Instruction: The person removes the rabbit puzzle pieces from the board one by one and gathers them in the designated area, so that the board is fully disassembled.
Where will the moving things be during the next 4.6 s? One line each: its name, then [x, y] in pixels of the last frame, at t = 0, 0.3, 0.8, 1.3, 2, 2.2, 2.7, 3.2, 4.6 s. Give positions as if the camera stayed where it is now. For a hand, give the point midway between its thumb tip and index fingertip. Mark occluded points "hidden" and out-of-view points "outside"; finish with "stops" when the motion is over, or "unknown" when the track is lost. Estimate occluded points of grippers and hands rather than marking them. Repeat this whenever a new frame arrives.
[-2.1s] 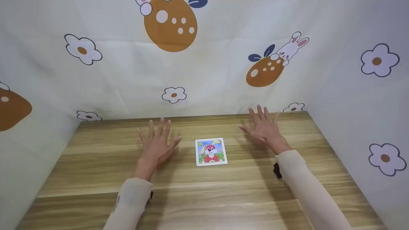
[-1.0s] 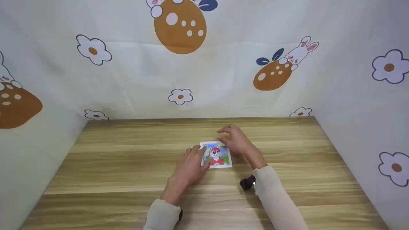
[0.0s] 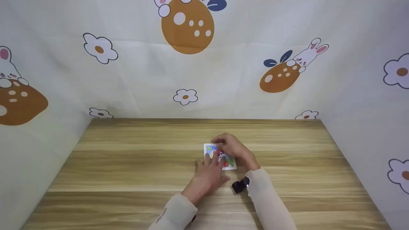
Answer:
blue puzzle piece with green-yellow motif: [210, 149] [210, 149] [210, 149] [210, 149] [209, 148] [210, 148] [217, 141] [229, 141] [240, 146]
right hand: [212, 146] [212, 148] [212, 148] [211, 147] [210, 146] [211, 146] [218, 139] [232, 139] [239, 142]

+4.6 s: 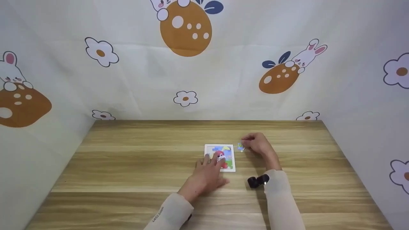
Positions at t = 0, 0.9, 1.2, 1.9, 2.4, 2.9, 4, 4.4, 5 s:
blue puzzle piece with red rabbit head top: [219, 150] [219, 150] [219, 150] [219, 150] [219, 149] [219, 148] [238, 140] [250, 142] [251, 147]
left hand: [225, 171] [233, 171] stops
right hand: [240, 143] [225, 141] [220, 143] [216, 149] [217, 149] [217, 149] [237, 137] [249, 140] [249, 145]

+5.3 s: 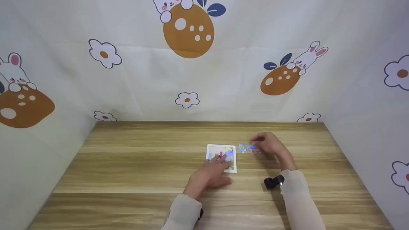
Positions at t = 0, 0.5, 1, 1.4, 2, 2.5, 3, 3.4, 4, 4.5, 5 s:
blue puzzle piece with yellow corner: [230, 151] [230, 151] [230, 151] [230, 153] [229, 152] [230, 153] [230, 153] [234, 150] [262, 142] [267, 148] [266, 149]
right hand: [250, 144] [234, 144] [226, 152] [226, 155] [227, 156] [227, 155] [227, 156] [232, 150] [258, 140] [263, 145] [262, 147]

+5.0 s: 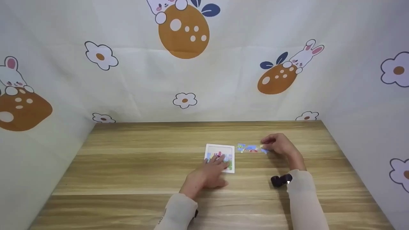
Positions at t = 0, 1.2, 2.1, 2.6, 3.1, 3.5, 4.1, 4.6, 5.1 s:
blue puzzle piece with yellow rabbit ear: [210, 155] [210, 155] [210, 155] [212, 154] [213, 155] [221, 147] [240, 154] [244, 159] [243, 158]
right hand: [260, 146] [217, 150] [213, 153] [213, 152] [214, 153] [223, 146] [240, 153] [243, 158] [243, 159]

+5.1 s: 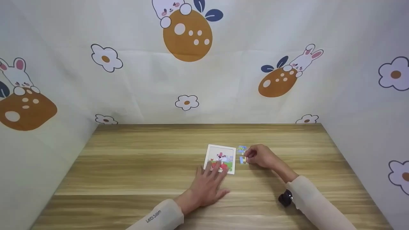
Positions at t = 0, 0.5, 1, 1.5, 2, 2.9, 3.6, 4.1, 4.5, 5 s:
puzzle piece with white rabbit face: [222, 158] [222, 158] [222, 158] [222, 158] [221, 158] [220, 157] [220, 156] [231, 152] [247, 154] [256, 162]
left hand: [225, 181] [226, 180] [226, 181] [230, 180] [234, 180] stops
right hand: [244, 161] [244, 160] [235, 154] [222, 153] [216, 154] [218, 154] [218, 152] [230, 147] [245, 150] [252, 157]

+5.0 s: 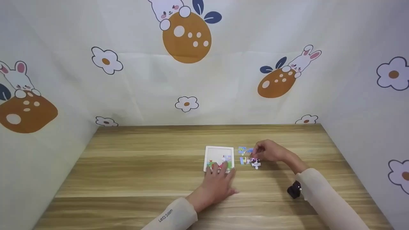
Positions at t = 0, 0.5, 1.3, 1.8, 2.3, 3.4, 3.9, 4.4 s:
pale blue and white puzzle piece: [227, 158] [227, 158] [227, 158] [227, 158] [226, 159] [228, 155] [250, 151] [267, 156]
left hand: [234, 181] [234, 181] [226, 184] stops
right hand: [252, 158] [253, 161] [241, 156] [229, 158] [226, 160] [230, 153] [252, 150] [268, 156]

